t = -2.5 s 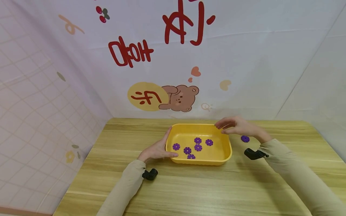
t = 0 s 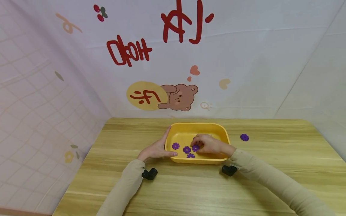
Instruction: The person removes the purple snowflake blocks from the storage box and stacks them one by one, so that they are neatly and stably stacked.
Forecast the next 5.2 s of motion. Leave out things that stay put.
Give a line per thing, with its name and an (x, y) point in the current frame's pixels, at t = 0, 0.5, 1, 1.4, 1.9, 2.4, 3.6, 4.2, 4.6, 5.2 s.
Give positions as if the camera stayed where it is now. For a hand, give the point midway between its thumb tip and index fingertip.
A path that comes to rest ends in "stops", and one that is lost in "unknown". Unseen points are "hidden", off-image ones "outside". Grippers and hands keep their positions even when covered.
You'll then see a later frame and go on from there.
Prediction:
purple snowflake block: (196, 148) (193, 147) (193, 142) (195, 139) (201, 135) (211, 131) (237, 130) (245, 135) stops
right hand: (194, 151) (192, 150) (193, 145) (195, 141) (200, 138) (210, 133) (237, 130) (246, 135) stops

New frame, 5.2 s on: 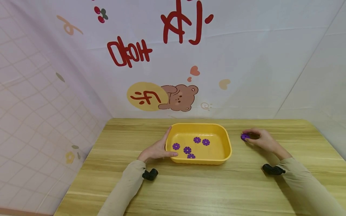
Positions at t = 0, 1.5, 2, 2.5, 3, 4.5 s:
right hand: (246, 137) (236, 130) (227, 131) (222, 130) (213, 135) (188, 148)

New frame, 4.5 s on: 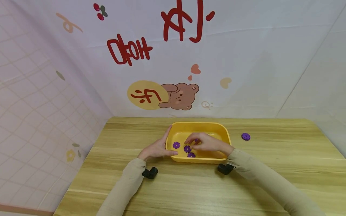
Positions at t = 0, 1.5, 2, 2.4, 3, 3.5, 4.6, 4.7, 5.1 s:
purple snowflake block: (187, 149) (190, 147) (189, 145) (189, 140) (194, 137) (203, 135) (237, 128) (239, 128) (244, 131)
right hand: (188, 147) (189, 150) (188, 147) (188, 143) (193, 139) (202, 137) (236, 129) (239, 129) (244, 132)

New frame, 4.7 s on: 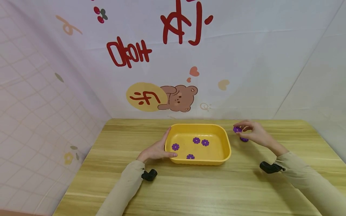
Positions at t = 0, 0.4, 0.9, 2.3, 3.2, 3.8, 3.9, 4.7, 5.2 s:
purple snowflake block: (237, 129) (242, 132) (245, 136) stops
right hand: (237, 131) (242, 133) (245, 137) (244, 138) (234, 132) (211, 142) (208, 145) (188, 160) (189, 160)

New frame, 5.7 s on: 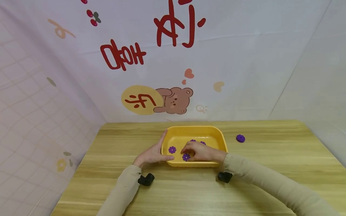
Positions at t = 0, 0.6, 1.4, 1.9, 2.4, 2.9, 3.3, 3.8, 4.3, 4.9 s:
purple snowflake block: (187, 157) (184, 154) (189, 145) (200, 141) (209, 137) (219, 134) (226, 132) (232, 130) (238, 130) (240, 133)
right hand: (184, 159) (183, 156) (188, 148) (199, 142) (209, 139) (219, 136) (226, 133) (232, 131) (238, 132) (241, 134)

